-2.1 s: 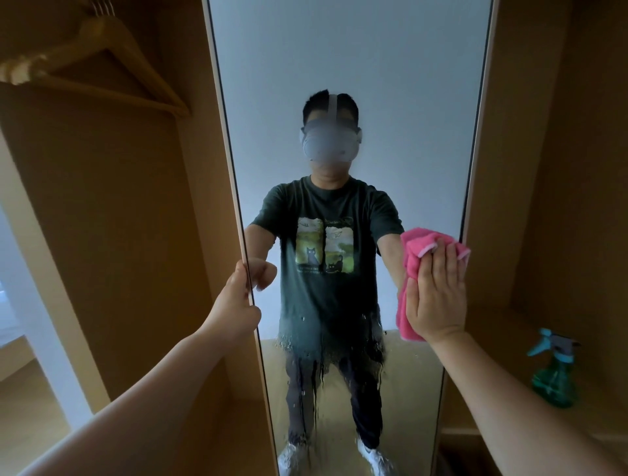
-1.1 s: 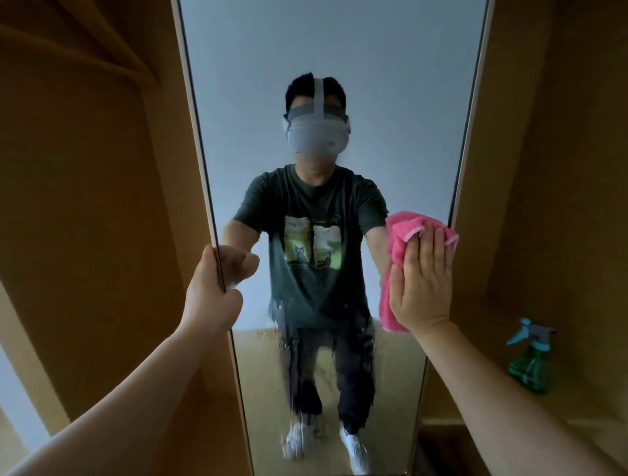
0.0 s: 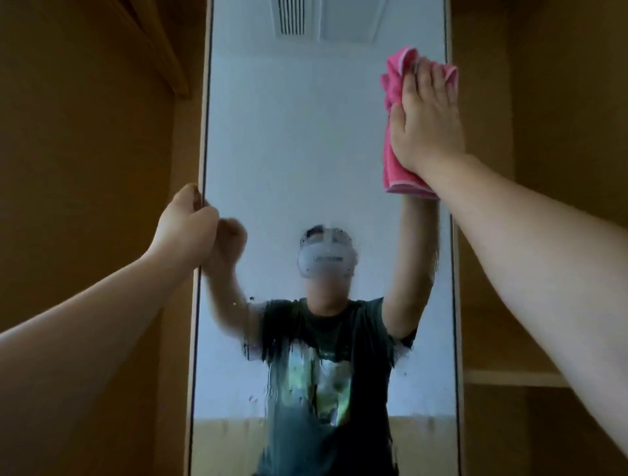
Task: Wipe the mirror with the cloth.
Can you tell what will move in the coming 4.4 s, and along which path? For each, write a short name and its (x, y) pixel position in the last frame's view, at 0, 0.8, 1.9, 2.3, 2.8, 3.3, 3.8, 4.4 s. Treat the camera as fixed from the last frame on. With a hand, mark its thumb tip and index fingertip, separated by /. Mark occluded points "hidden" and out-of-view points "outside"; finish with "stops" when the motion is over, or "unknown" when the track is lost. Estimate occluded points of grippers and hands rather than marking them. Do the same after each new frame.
pink cleaning cloth: (416, 120) (414, 186) (392, 215) (374, 139) (363, 147) (350, 220) (336, 289) (323, 245)
left hand: (208, 217)/(211, 214) (194, 215)/(203, 199) (192, 215)/(196, 206) (195, 218)/(200, 205) (192, 222)/(196, 204) (188, 227)/(186, 191) (191, 232)/(189, 197) (190, 233)/(194, 199)
right hand: (397, 97)/(411, 61) (395, 168)/(409, 130) (372, 198)/(377, 156) (355, 119)/(362, 80) (346, 132)/(349, 92) (334, 210)/(335, 166) (316, 281)/(314, 234) (305, 232)/(302, 189)

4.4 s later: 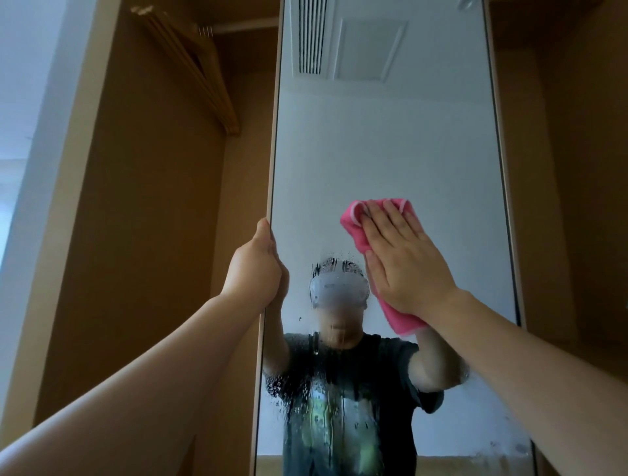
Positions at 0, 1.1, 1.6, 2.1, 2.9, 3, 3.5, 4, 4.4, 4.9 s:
pink cleaning cloth: (387, 261) (359, 206) (342, 301) (342, 309) (316, 176) (313, 176) (303, 223) (301, 278) stops
left hand: (262, 250)/(265, 220) (263, 249)/(262, 216) (264, 247)/(264, 213) (264, 271)/(266, 248) (261, 281)/(265, 250) (259, 279)/(263, 249) (260, 280)/(265, 251) (258, 287)/(279, 265) (246, 372)/(270, 356) (243, 421)/(262, 379)
right hand: (369, 248)/(365, 210) (343, 198)/(340, 159) (322, 298)/(318, 253) (324, 303)/(314, 262) (294, 161)/(294, 127) (293, 162)/(292, 127) (284, 219)/(277, 180) (280, 273)/(273, 230) (280, 274)/(273, 233) (281, 277)/(277, 238)

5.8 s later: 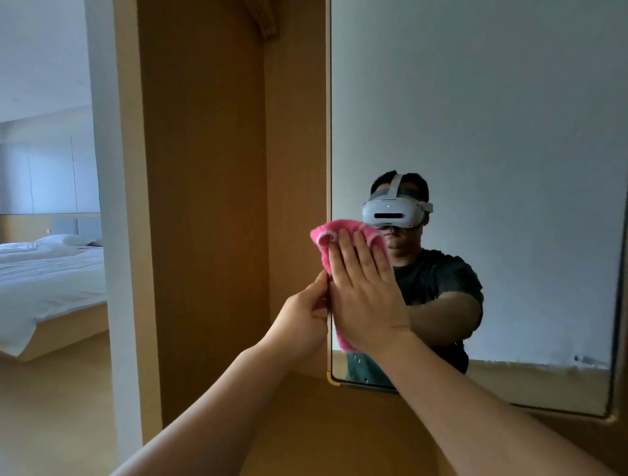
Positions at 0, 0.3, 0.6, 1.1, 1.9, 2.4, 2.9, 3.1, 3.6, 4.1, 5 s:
pink cleaning cloth: (351, 277) (356, 297) (367, 294) (433, 212) (453, 312) (481, 284) (538, 224) (558, 246) (576, 324) (569, 350) (471, 349)
left hand: (320, 310)/(331, 265) (320, 311)/(339, 270) (320, 310)/(339, 272) (321, 306)/(328, 271) (322, 304)/(328, 274) (319, 314)/(327, 282) (323, 312)/(337, 290) (323, 312)/(328, 276) (323, 315)/(337, 294) (324, 313)/(337, 290) (327, 311)/(335, 281)
right hand: (328, 281)/(334, 236) (333, 305)/(336, 259) (352, 298)/(346, 251) (412, 210)/(417, 163) (428, 312)/(435, 267) (460, 282)/(459, 235) (513, 221)/(530, 170) (529, 241)/(555, 191) (547, 314)/(574, 269) (541, 342)/(568, 299) (441, 351)/(463, 308)

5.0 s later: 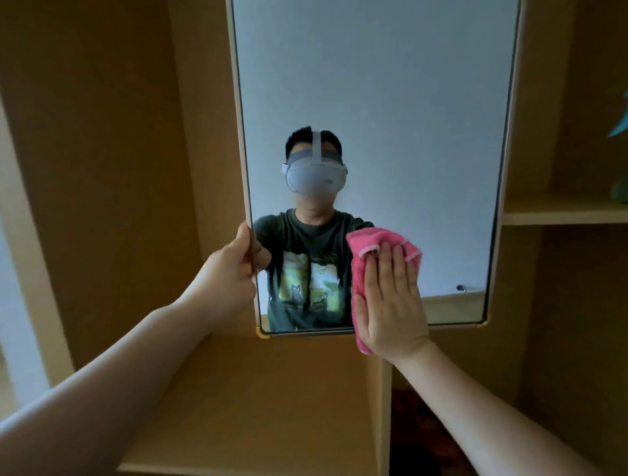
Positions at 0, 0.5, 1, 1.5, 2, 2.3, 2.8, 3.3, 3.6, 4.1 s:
pink cleaning cloth: (381, 282) (283, 287) (274, 320) (268, 392) (208, 119) outside outside outside outside outside
left hand: (249, 262)/(255, 232) (257, 269)/(253, 224) (243, 257)/(248, 236) (225, 268)/(246, 230) (185, 106)/(203, 91) outside outside outside outside outside
right hand: (357, 287)/(375, 247) (271, 318)/(269, 274) (276, 343)/(256, 313) (247, 364)/(251, 355) (187, 58)/(195, 95) outside outside outside outside outside

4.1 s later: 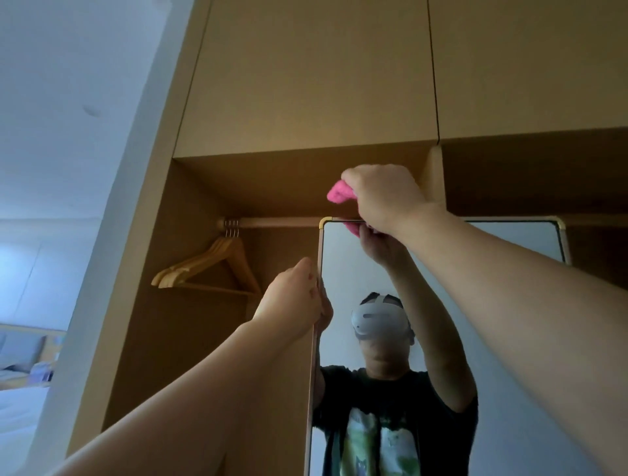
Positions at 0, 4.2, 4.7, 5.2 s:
pink cleaning cloth: (349, 193) (574, 282) (584, 322) (593, 364)
left hand: (315, 284)/(315, 271) (314, 319)/(319, 322) (314, 338)/(315, 334) (314, 356)/(314, 340)
right hand: (343, 190)/(335, 190) (576, 312)/(563, 276) (582, 352)/(570, 310) (584, 389)/(581, 341)

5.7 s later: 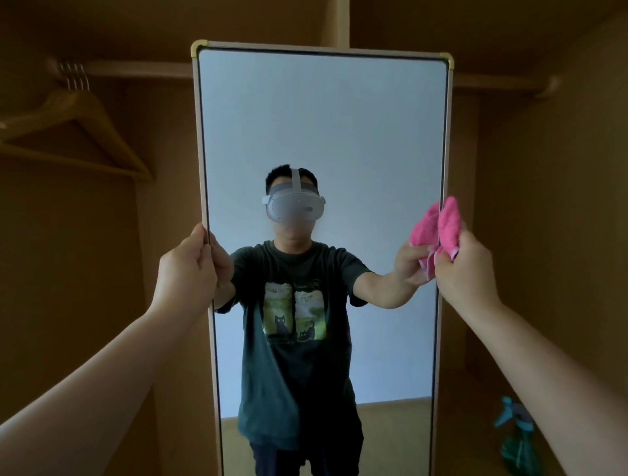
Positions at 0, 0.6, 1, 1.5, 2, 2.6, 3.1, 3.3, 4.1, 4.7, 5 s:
pink cleaning cloth: (446, 231) (446, 263) (445, 275) (445, 304) (440, 340) (441, 368) (440, 388) (440, 399) (436, 443) (434, 469) outside
left hand: (203, 239)/(216, 232) (206, 268)/(217, 268) (207, 286)/(223, 289) (209, 311)/(225, 300) (205, 330)/(217, 314) (208, 365)/(231, 346) (207, 402)/(229, 371) (209, 413)/(224, 378) (212, 443)/(225, 414) outside/(224, 471) outside
right hand: (437, 247)/(445, 209) (435, 278)/(439, 251) (433, 290)/(437, 265) (430, 318)/(436, 298) (427, 356)/(430, 336) (431, 386)/(434, 362) (428, 406)/(431, 382) (426, 416)/(431, 394) (429, 464)/(429, 450) outside outside

